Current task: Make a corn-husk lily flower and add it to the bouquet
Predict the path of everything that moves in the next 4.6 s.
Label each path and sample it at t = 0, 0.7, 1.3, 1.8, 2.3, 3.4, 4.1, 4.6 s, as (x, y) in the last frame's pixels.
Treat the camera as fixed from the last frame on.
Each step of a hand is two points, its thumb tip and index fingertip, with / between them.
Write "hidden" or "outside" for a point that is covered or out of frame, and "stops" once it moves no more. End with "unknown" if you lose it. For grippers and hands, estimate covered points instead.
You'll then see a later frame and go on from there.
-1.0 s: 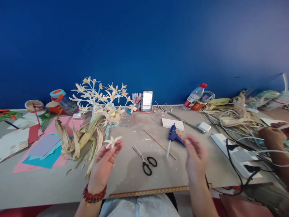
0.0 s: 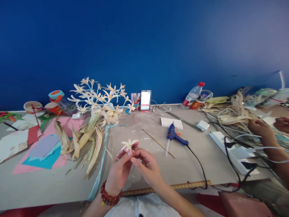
corn-husk lily flower: (130, 145) (136, 150) (137, 154) (139, 155) (136, 148) (131, 152) stops
left hand: (131, 152)/(130, 154) (134, 155)/(134, 157) (135, 157)/(137, 157) (134, 159)/(137, 160) (134, 155)/(133, 158) (131, 155)/(131, 154) (132, 155)/(133, 155) (134, 155)/(134, 156)
right hand: (132, 159)/(131, 160) (137, 154)/(136, 152) (138, 156)/(137, 152) (138, 157)/(136, 152) (140, 154)/(140, 147) (172, 135)/(173, 142) (157, 153)/(154, 153) (157, 154)/(158, 167)

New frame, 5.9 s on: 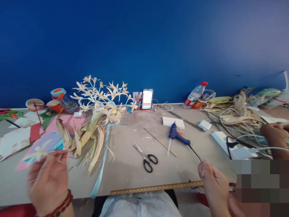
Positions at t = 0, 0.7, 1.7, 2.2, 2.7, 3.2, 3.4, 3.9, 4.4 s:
corn-husk lily flower: (40, 153) (122, 145) (71, 153) (102, 146) (80, 152) (101, 155) (125, 143) (67, 157) (105, 170)
left hand: (56, 156)/(48, 158) (121, 150)/(121, 150) (76, 162)/(72, 160) (103, 154)/(102, 154) (86, 156)/(85, 158) (109, 160)/(108, 157) (124, 148)/(125, 149) (69, 166)/(65, 160) (103, 173)/(101, 171)

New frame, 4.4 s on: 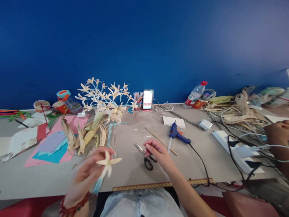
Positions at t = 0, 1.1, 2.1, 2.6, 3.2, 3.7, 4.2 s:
corn-husk lily flower: (108, 163) (143, 154) (131, 152) (128, 151) (133, 157) (129, 155) (118, 144)
left hand: (106, 167)/(104, 164) (141, 159)/(146, 154) (132, 158)/(137, 155) (127, 156)/(130, 151) (131, 160)/(133, 162) (127, 157)/(130, 156) (119, 148)/(123, 145)

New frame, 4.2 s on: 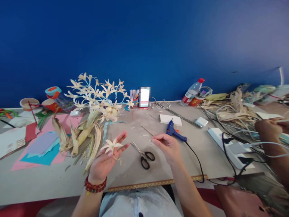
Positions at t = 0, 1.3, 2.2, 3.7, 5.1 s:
corn-husk lily flower: (112, 146) (125, 146) (116, 147) (126, 150) (116, 136)
left hand: (113, 150)/(117, 146) (125, 152)/(127, 156) (117, 152)/(123, 148) (126, 155)/(132, 152) (116, 141)/(116, 142)
right hand: (153, 139)/(154, 140) (133, 149)/(133, 152) (163, 134)/(159, 137) (150, 142)/(152, 152) (176, 148)/(177, 152)

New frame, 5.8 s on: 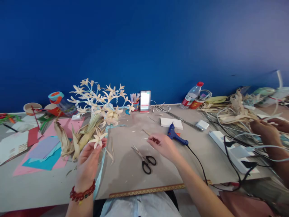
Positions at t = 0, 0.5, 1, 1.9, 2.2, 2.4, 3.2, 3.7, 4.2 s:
corn-husk lily flower: (98, 140) (118, 133) (120, 129) (123, 130) (134, 146) (133, 142) (99, 139) (136, 146) (130, 148)
light blue ribbon: (102, 162) (102, 162) (102, 163) (115, 171) (116, 174) (114, 180) (92, 175) (125, 180) (123, 178)
left hand: (101, 145)/(100, 143) (112, 136)/(113, 138) (116, 132)/(118, 132) (119, 134)/(119, 136) (132, 151)/(132, 151) (131, 146)/(130, 147) (97, 145)/(99, 143) (135, 151)/(135, 151) (131, 153)/(133, 147)
right hand: (147, 140)/(147, 142) (123, 126)/(123, 122) (122, 127)/(122, 123) (133, 144)/(130, 144) (140, 148)/(138, 149) (144, 139)/(141, 138) (97, 208)/(96, 209) (142, 150)/(142, 149) (142, 148)/(145, 147)

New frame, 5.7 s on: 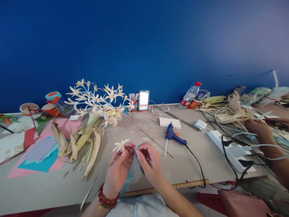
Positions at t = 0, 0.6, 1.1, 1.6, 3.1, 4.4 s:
corn-husk lily flower: (121, 146) (127, 147) (131, 147) (124, 146) (132, 145) (133, 147)
light blue ribbon: (129, 178) (127, 180) (128, 176) (123, 174) (124, 174) (126, 175)
black-handled scissors: (144, 164) (144, 164) (144, 164) (142, 158) (147, 161) (147, 162)
left hand: (126, 152)/(125, 151) (131, 153)/(129, 153) (131, 153)/(130, 155) (125, 151)/(123, 153) (130, 151)/(128, 153) (131, 152)/(129, 155)
right hand: (138, 152)/(137, 153) (137, 146)/(141, 149) (143, 143)/(142, 150) (147, 166)/(147, 161) (147, 174)/(153, 169) (146, 166)/(154, 168)

